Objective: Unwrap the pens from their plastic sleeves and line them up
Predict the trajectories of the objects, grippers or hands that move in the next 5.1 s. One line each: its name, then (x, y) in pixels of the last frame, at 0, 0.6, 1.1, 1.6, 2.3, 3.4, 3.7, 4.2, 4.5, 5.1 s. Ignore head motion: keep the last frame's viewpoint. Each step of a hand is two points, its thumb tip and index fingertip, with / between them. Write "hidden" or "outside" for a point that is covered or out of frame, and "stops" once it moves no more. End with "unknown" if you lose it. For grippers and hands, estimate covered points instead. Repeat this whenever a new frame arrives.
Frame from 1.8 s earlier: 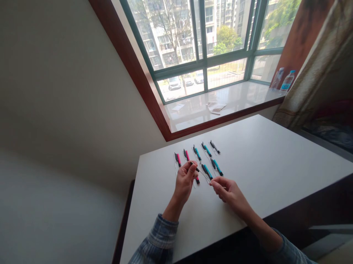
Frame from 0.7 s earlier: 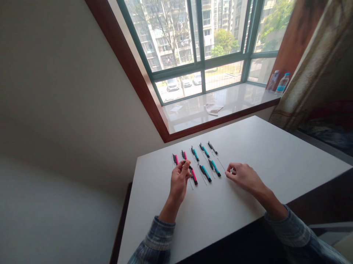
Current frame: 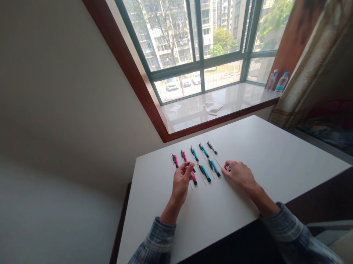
black pen grip section: (192, 169) (194, 170) (198, 173) (201, 176) (196, 171) (194, 169) (197, 169) (199, 164) (220, 153) (218, 158)
left hand: (194, 164)/(194, 166) (196, 165)/(196, 167) (200, 169)/(201, 170) (203, 172)/(205, 175) (197, 166)/(200, 165) (193, 163)/(197, 164) (195, 165)/(199, 163) (194, 164)/(197, 160) (190, 163)/(196, 162) (188, 162)/(195, 163)
right hand: (224, 168)/(226, 171) (223, 167)/(225, 169) (215, 168)/(218, 171) (203, 173)/(206, 176) (216, 162)/(216, 161) (219, 160)/(217, 160) (204, 168)/(206, 169) (201, 167)/(202, 166) (222, 154)/(221, 154) (221, 161)/(219, 162)

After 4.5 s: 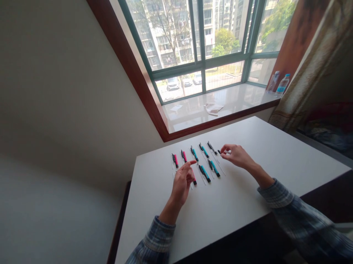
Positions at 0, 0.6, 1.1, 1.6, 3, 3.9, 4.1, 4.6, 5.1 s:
gray pen barrel: hidden hidden hidden hidden (220, 151) (219, 151) (216, 155) (207, 171) (204, 163)
left hand: (190, 162)/(196, 162) (189, 162)/(196, 162) (182, 160)/(193, 159) (185, 160)/(198, 160) (189, 163)/(194, 158) (189, 164)/(193, 159) (196, 165)/(197, 161) (202, 169)/(201, 167) (197, 166)/(194, 164)
right hand: (222, 154)/(221, 154) (221, 161)/(220, 162) (221, 160)/(219, 161) (190, 173)/(191, 172) (214, 152)/(213, 154) (215, 152)/(212, 151) (214, 154)/(205, 150) (205, 172)/(198, 163) (209, 165)/(209, 161)

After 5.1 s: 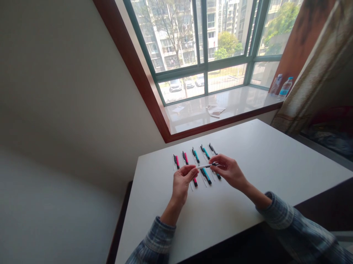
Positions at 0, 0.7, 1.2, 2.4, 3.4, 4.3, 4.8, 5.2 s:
gray pen barrel: (206, 166) (211, 162) (231, 166) (230, 169) hidden (229, 172) stops
left hand: (199, 169)/(196, 167) (201, 172)/(198, 170) (201, 172)/(199, 173) (205, 174)/(203, 174) (213, 184)/(212, 183) (204, 179)/(205, 171) stops
right hand: (211, 168)/(211, 164) (219, 162)/(220, 158) (235, 170)/(234, 169) (230, 170)/(226, 169) (213, 182)/(212, 180) (225, 167)/(224, 169) (223, 163)/(221, 164) (202, 147)/(201, 148)

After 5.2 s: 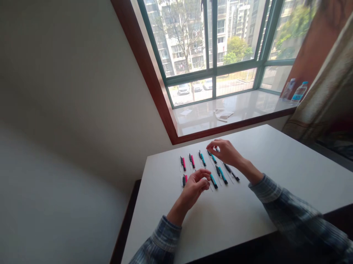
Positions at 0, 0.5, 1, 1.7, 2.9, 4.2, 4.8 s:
black pen grip section: (181, 161) (181, 161) (181, 161) (181, 161) (181, 161) (177, 155) (189, 163)
left hand: (210, 183)/(211, 175) (205, 180)/(208, 171) (178, 153)/(178, 154) (180, 155)/(180, 156) (179, 160)/(179, 150) (174, 153)/(171, 145) (193, 165)/(194, 163)
right hand: (209, 149)/(207, 150) (207, 154)/(204, 156) (205, 155)/(203, 157) (204, 157)/(202, 159) (202, 160)/(200, 158) (203, 157)/(198, 154) (198, 161)/(198, 161)

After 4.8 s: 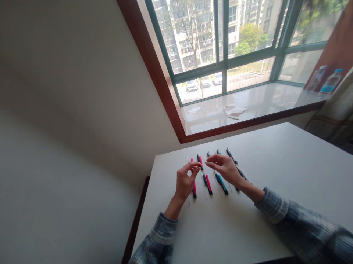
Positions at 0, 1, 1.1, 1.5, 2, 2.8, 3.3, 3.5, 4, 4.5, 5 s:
right hand: (206, 165)/(206, 163) (205, 168)/(204, 166) (205, 168)/(204, 166) (205, 168)/(204, 167) (205, 168)/(204, 167) (206, 167)/(205, 166) (206, 166)/(205, 167) (206, 168)/(205, 167) (206, 166)/(209, 171) (206, 166)/(209, 172) (207, 166)/(211, 175)

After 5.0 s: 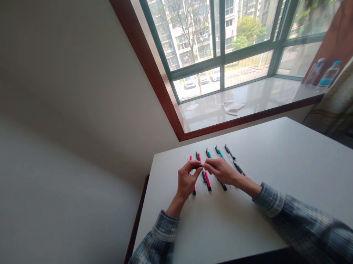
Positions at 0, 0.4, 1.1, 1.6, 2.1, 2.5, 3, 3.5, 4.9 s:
black pen grip section: (197, 167) (183, 157) (171, 164) hidden hidden hidden (172, 169) hidden hidden
pink pen barrel: (191, 158) (191, 158) (191, 158) (191, 158) (191, 158) (191, 161) (201, 173) (202, 169) (207, 165)
left hand: (204, 168)/(202, 164) (188, 159)/(184, 153) (173, 165)/(174, 162) (184, 162)/(183, 159) (192, 158)/(190, 162) (190, 156)/(188, 161) (202, 161)/(205, 163) (188, 159)/(189, 157) (189, 161)/(190, 161)
right hand: (204, 165)/(209, 173) (202, 165)/(200, 165) (203, 169)/(201, 172) (203, 170)/(201, 172) (205, 169)/(202, 171) (204, 168)/(201, 170) (202, 167)/(202, 163) (202, 165)/(203, 161) (203, 166)/(200, 163)

